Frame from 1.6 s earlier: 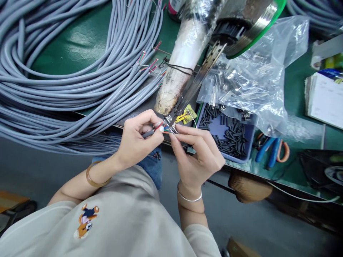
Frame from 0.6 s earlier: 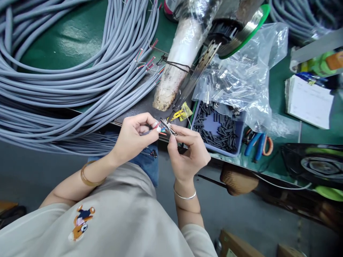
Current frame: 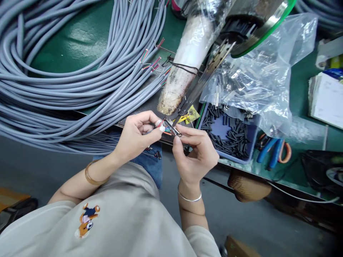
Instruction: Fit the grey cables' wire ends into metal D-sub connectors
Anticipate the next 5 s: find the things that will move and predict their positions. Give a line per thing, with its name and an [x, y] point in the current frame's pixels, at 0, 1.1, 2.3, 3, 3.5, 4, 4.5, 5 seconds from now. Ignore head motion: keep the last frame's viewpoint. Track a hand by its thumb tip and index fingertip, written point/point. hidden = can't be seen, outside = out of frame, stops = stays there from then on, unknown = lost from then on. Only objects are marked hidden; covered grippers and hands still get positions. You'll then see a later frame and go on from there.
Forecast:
metal D-sub connector on grey cable: [172, 128] [172, 126] [167, 135] [152, 142] [153, 148] [164, 139] [167, 130] [171, 125]
thin solder wire: [191, 121] [192, 119] [206, 118] [201, 139] [185, 137] [193, 126] [191, 124] [192, 120]
left hand: [167, 130]/[159, 131] [167, 131]/[159, 131] [164, 139]/[163, 136] [134, 149]/[135, 146] [136, 152]/[135, 150] [158, 147]/[151, 143] [163, 138]/[155, 139] [165, 133]/[159, 135]
right hand: [174, 137]/[176, 143] [173, 135]/[174, 141] [227, 170]/[259, 177] [202, 154]/[214, 150] [158, 164]/[159, 170] [170, 146]/[170, 152] [171, 143]/[170, 147] [175, 139]/[175, 143]

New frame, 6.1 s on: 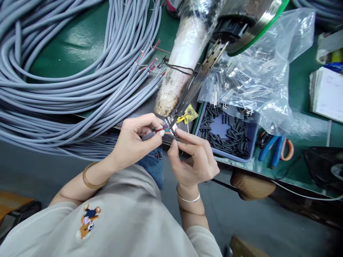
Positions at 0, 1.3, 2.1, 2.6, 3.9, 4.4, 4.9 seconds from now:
metal D-sub connector on grey cable: [171, 128] [170, 124] [167, 125] [166, 126] [172, 151] [167, 148] [168, 145]
thin solder wire: [188, 123] [187, 120] [184, 119] [184, 122] [187, 124] [185, 135] [187, 137]
left hand: [164, 133]/[161, 137] [164, 132]/[159, 134] [165, 134]/[156, 133] [165, 136]/[155, 132] [161, 155]/[162, 153] [156, 157]/[157, 155] [160, 154]/[157, 151]
right hand: [172, 139]/[173, 146] [171, 135]/[173, 139] [170, 134]/[172, 139] [167, 137]/[168, 144] [173, 143]/[179, 151] [169, 161]/[171, 165] [173, 154]/[177, 158]

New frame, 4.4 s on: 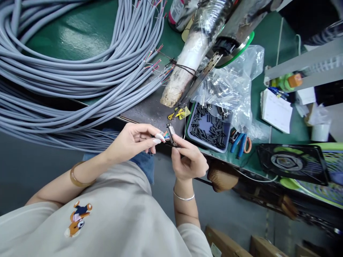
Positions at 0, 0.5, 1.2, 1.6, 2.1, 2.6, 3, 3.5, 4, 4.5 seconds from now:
metal D-sub connector on grey cable: [170, 135] [170, 134] [170, 132] [167, 129] [167, 122] [172, 116] [171, 118] [172, 118] [172, 115] [171, 118]
thin solder wire: [185, 125] [185, 127] [192, 119] [188, 120] [187, 117] [189, 113] [188, 114] [189, 112] [187, 112] [186, 115]
left hand: [162, 142]/[163, 141] [164, 141]/[161, 138] [160, 138]/[159, 133] [155, 140]/[155, 139] [167, 130]/[157, 128] [170, 123]/[162, 122] [171, 124]/[162, 123] [173, 126]/[163, 127] [166, 122]/[165, 126] [165, 125]/[166, 128]
right hand: [170, 147]/[173, 151] [173, 142]/[176, 146] [180, 143]/[186, 144] [167, 140]/[169, 143] [169, 135]/[170, 138] [173, 126]/[174, 129] [170, 128]/[171, 133] [174, 127]/[175, 133] [172, 124]/[173, 128] [169, 129]/[171, 132]

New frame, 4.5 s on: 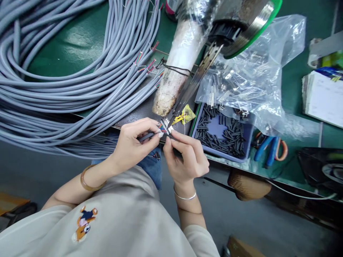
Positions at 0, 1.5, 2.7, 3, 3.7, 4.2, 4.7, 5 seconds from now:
metal D-sub connector on grey cable: [166, 127] [169, 160] [167, 150] [169, 153] [169, 160] [167, 152] [165, 140] [163, 137]
thin solder wire: [184, 123] hidden [229, 130] [206, 129] [188, 127] [197, 133] [188, 131] [188, 132]
left hand: [161, 134]/[161, 138] [153, 161]/[157, 162] [160, 152]/[156, 148] [166, 157]/[160, 149] [162, 161]/[162, 157] [159, 149]/[155, 148] [163, 152]/[152, 149] [161, 145]/[150, 144]
right hand: [165, 139]/[167, 143] [168, 162]/[166, 156] [228, 131]/[225, 130] [202, 148]/[198, 148] [174, 149]/[170, 155] [173, 156]/[178, 144] [173, 151]/[171, 139] [190, 154]/[197, 149]

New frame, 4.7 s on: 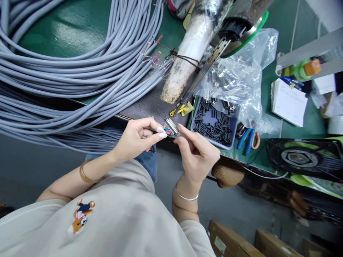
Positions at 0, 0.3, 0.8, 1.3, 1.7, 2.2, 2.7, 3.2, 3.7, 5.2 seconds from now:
metal D-sub connector on grey cable: [171, 127] [170, 123] [169, 115] [173, 112] [174, 112] [174, 111] [173, 111] [171, 115] [169, 120] [172, 123]
thin solder wire: [193, 118] [194, 118] [190, 112] [188, 108] [186, 108] [184, 108] [183, 109] [183, 111] [205, 120] [193, 113]
left hand: [171, 137]/[158, 135] [170, 130]/[157, 131] [170, 124]/[160, 124] [169, 117]/[163, 118] [171, 117]/[163, 119] [171, 117]/[162, 117] [172, 119]/[162, 118] [169, 121]/[163, 122] [163, 129]/[160, 129] [165, 133]/[164, 134]
right hand: [178, 137]/[177, 126] [195, 138]/[203, 132] [174, 130]/[174, 131] [175, 124]/[177, 126] [175, 124]/[176, 129] [174, 122]/[176, 123] [173, 120]/[176, 123] [171, 125]/[174, 130] [209, 142]/[222, 131] [176, 132]/[176, 136]

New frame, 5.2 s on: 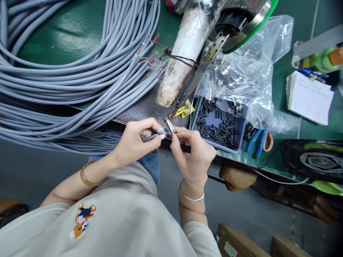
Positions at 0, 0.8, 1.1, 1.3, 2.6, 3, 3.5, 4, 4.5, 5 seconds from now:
metal D-sub connector on grey cable: [169, 127] [168, 116] [171, 113] [170, 114] [168, 117] [168, 116] [169, 116] stops
thin solder wire: [191, 116] [187, 110] [185, 108] [187, 110] [183, 113] [182, 113] [183, 111] stops
left hand: [163, 138]/[161, 138] [164, 122]/[158, 123] [168, 120]/[161, 121] [166, 121]/[160, 121] [165, 121]/[159, 123] [163, 123]/[161, 123] [170, 121]/[160, 121] [171, 119]/[160, 120] [168, 123]/[164, 123] [168, 121]/[163, 122]
right hand: [174, 136]/[173, 140] [172, 127]/[174, 130] [172, 124]/[173, 127] [172, 127]/[175, 133] [170, 127]/[171, 131] [170, 126]/[171, 130] [170, 125]/[172, 129] [173, 124]/[174, 128] [170, 125]/[172, 129] [171, 125]/[174, 133]

